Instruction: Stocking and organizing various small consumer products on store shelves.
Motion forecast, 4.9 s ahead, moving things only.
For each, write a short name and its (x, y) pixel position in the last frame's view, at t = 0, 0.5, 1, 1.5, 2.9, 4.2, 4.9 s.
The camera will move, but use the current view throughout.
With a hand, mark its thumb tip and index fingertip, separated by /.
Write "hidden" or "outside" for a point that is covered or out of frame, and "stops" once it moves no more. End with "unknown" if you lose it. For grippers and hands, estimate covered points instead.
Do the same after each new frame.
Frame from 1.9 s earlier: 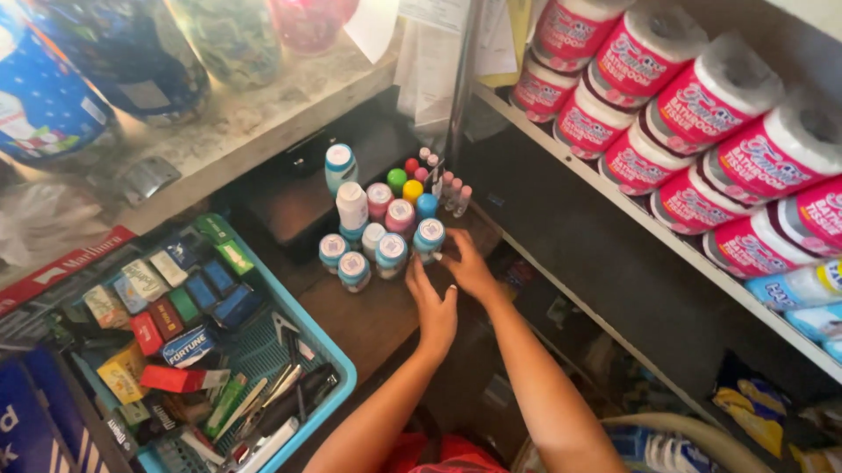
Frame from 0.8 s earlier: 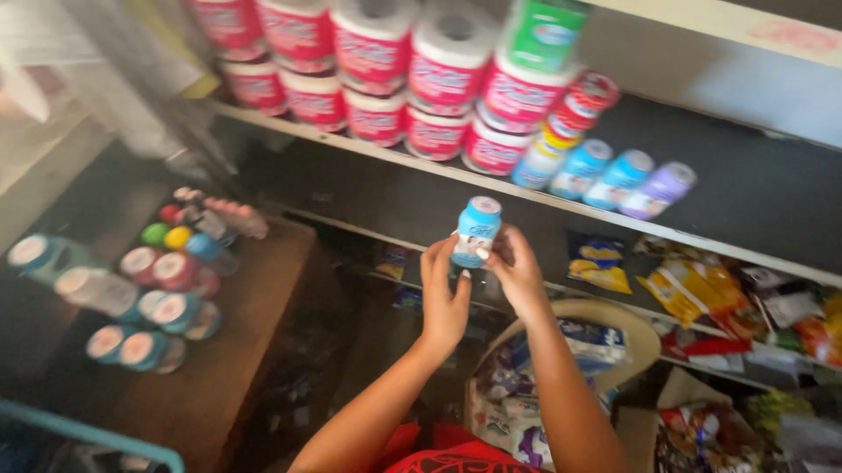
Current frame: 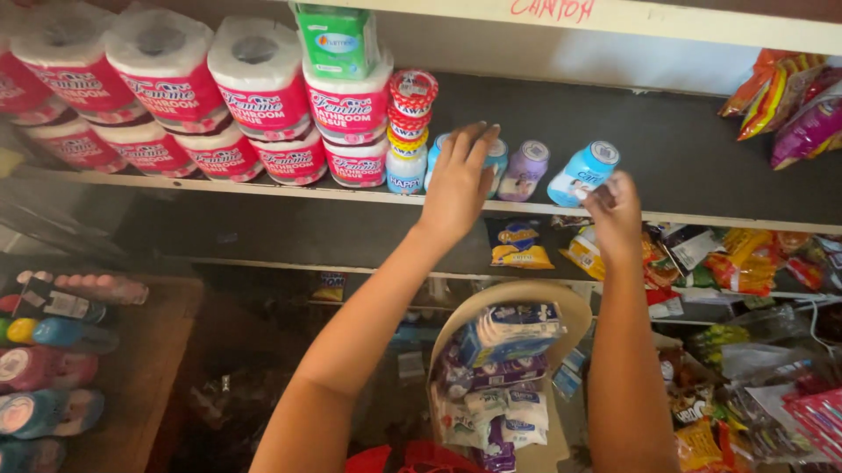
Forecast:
blue baby powder bottle: (583, 175) (561, 177) (568, 175) stops
blue baby powder bottle: (47, 413) (47, 413) (47, 413) (47, 413) (125, 384) (488, 206) (609, 177)
left hand: (490, 173)/(495, 127) (487, 174)/(493, 143) (420, 226)/(411, 187) (302, 317)/(274, 286) (159, 406)/(96, 403) (470, 248)/(467, 197) (530, 169)/(541, 145)
right hand: (580, 190)/(593, 176) (562, 193)/(567, 175) (590, 208)/(615, 193) (373, 260)/(374, 243) (171, 371)/(161, 350) (493, 229)/(507, 209) (611, 191)/(620, 177)

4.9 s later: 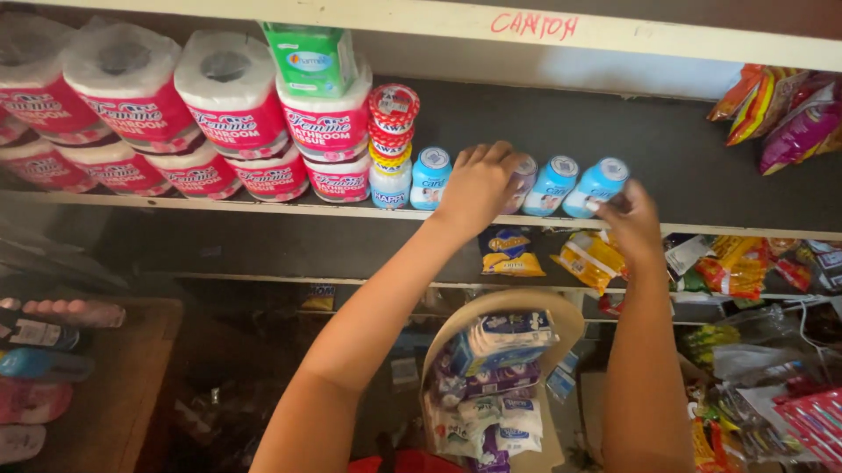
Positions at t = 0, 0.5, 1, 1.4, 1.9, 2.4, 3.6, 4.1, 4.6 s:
pink baby powder bottle: (33, 401) (33, 401) (33, 401) (33, 401) (33, 401) (11, 394) (188, 322) (342, 249) (533, 220)
left hand: (515, 183)/(525, 159) (512, 192)/(525, 150) (395, 295)/(385, 254) (266, 333)/(239, 302) (127, 419)/(56, 416) (110, 411)/(45, 417) (178, 348)/(174, 326) (327, 271)/(327, 251) (502, 241)/(506, 218)
right hand: (596, 202)/(605, 188) (588, 212)/(595, 195) (510, 237)/(508, 224) (328, 288)/(317, 276) (168, 371)/(146, 361) (35, 386)/outside (192, 304)/(181, 284) (353, 260)/(351, 229) (534, 239)/(544, 207)

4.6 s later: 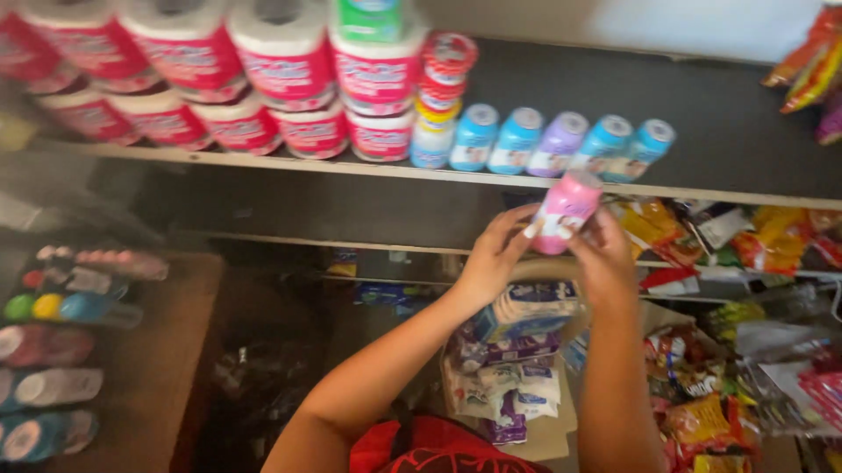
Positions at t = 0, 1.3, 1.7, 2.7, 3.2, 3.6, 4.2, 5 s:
pink baby powder bottle: (564, 213) (664, 162) (677, 160) stops
pink baby powder bottle: (43, 347) (43, 347) (43, 347) (43, 347) (47, 336) (63, 336) (62, 324) (397, 216)
left hand: (532, 233)/(537, 210) (583, 211)/(580, 186) (496, 229)/(495, 202) (183, 317)/(158, 299) (124, 341)/(71, 344) (123, 349)/(62, 349) (88, 351)/(1, 339) (392, 250)/(382, 212)
right hand: (563, 232)/(574, 199) (655, 182)/(665, 152) (649, 212)/(655, 204) (224, 307)/(206, 292) (62, 334)/outside (63, 338)/(10, 339) (43, 313)/(23, 291) (410, 224)/(406, 193)

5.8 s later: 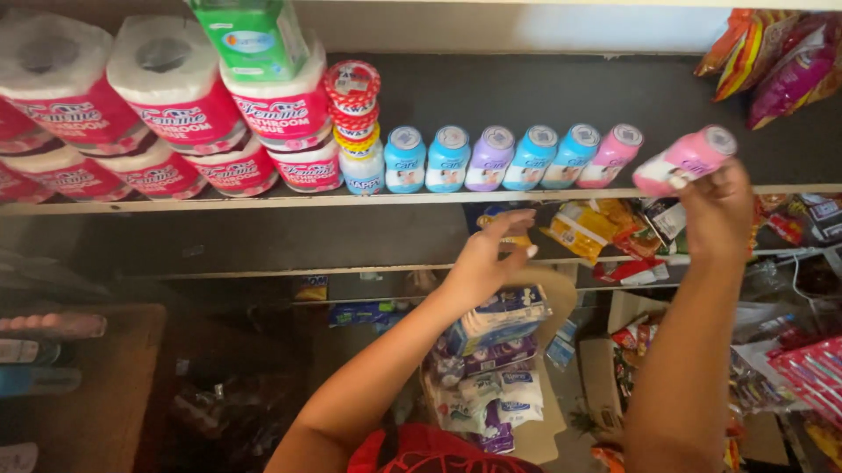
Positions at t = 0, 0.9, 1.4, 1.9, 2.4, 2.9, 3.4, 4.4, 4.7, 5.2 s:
pink baby powder bottle: (683, 162) (642, 154) stops
blue-capped spray bottle: (37, 381) (37, 381) (37, 381) (37, 381) (84, 374) (98, 372) (152, 327) (445, 135) (430, 82) (426, 85)
left hand: (531, 251)/(532, 212) (441, 245)/(435, 213) (346, 273)/(331, 244) (167, 370)/(127, 354) (125, 384)/(57, 394) (134, 389)/(81, 380) (186, 354)/(139, 327) (431, 201)/(425, 138) (429, 157)/(415, 96) (427, 162)/(412, 104)
right hand: (672, 177)/(697, 147) (716, 186)/(743, 169) (470, 225)/(463, 204) (245, 309)/(226, 303) (159, 366)/(119, 338) (161, 368)/(119, 345) (204, 335)/(185, 300) (451, 167)/(468, 129) (434, 118)/(447, 79) (430, 123)/(445, 84)

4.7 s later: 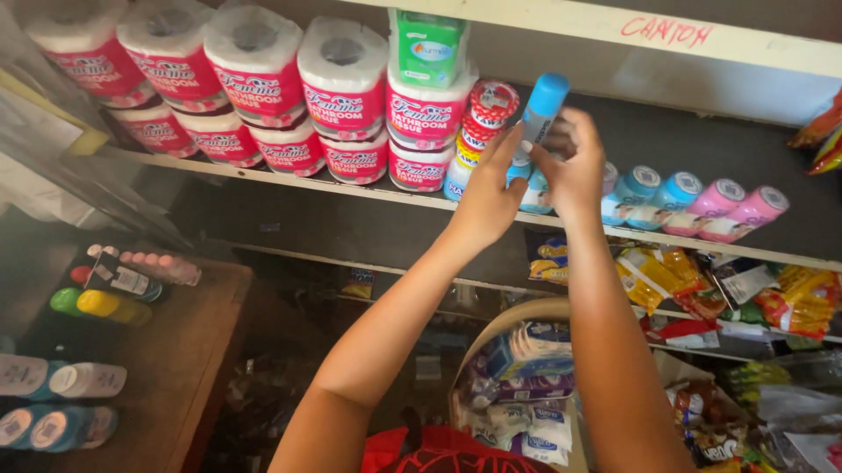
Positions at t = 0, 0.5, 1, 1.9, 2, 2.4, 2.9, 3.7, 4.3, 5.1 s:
blue-capped spray bottle: (539, 114) (533, 116) (522, 119) stops
yellow-capped spray bottle: (113, 307) (113, 307) (113, 307) (113, 307) (113, 307) (152, 301) (155, 313) (337, 239) (561, 160) (575, 122)
left hand: (519, 183)/(518, 125) (515, 188)/(513, 132) (460, 224)/(451, 167) (164, 330)/(109, 304) (152, 334)/(96, 313) (170, 318)/(139, 305) (178, 330)/(146, 313) (336, 271)/(325, 240) (526, 207)/(537, 151) (530, 184)/(538, 132)
right hand: (528, 147)/(550, 113) (522, 151)/(545, 117) (538, 175)/(551, 157) (213, 294)/(193, 273) (197, 312)/(171, 289) (194, 316)/(171, 293) (187, 322)/(175, 297) (351, 254)/(360, 233) (552, 180)/(575, 160) (568, 141)/(588, 122)

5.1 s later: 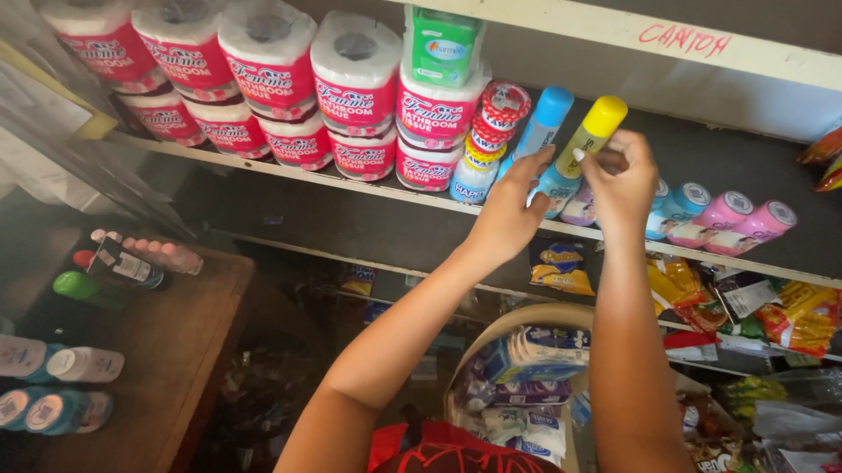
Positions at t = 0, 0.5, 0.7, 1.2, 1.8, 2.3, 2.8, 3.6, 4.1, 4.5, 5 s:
yellow-capped spray bottle: (589, 137) (573, 146) stops
green-capped spray bottle: (88, 290) (88, 290) (88, 290) (88, 290) (99, 297) (83, 300) (259, 236) (613, 171) (622, 149) (624, 147) (630, 150)
left hand: (541, 197)/(551, 145) (479, 223)/(481, 176) (416, 235)/(410, 188) (193, 276)/(149, 251) (120, 293)/(98, 300) (126, 297)/(80, 290) (286, 259)/(250, 236) (563, 241)/(564, 196) (522, 229)/(523, 190) (506, 228)/(508, 192) (424, 228)/(416, 195)
right hand: (581, 154)/(602, 136) (574, 183)/(589, 170) (453, 209)/(459, 189) (215, 278)/(194, 256) (106, 303)/(81, 282) (88, 298)/(66, 274) (282, 238)/(277, 206) (606, 184)/(634, 156) (616, 159)/(647, 134) (619, 161)/(652, 134) (480, 200)/(485, 189)

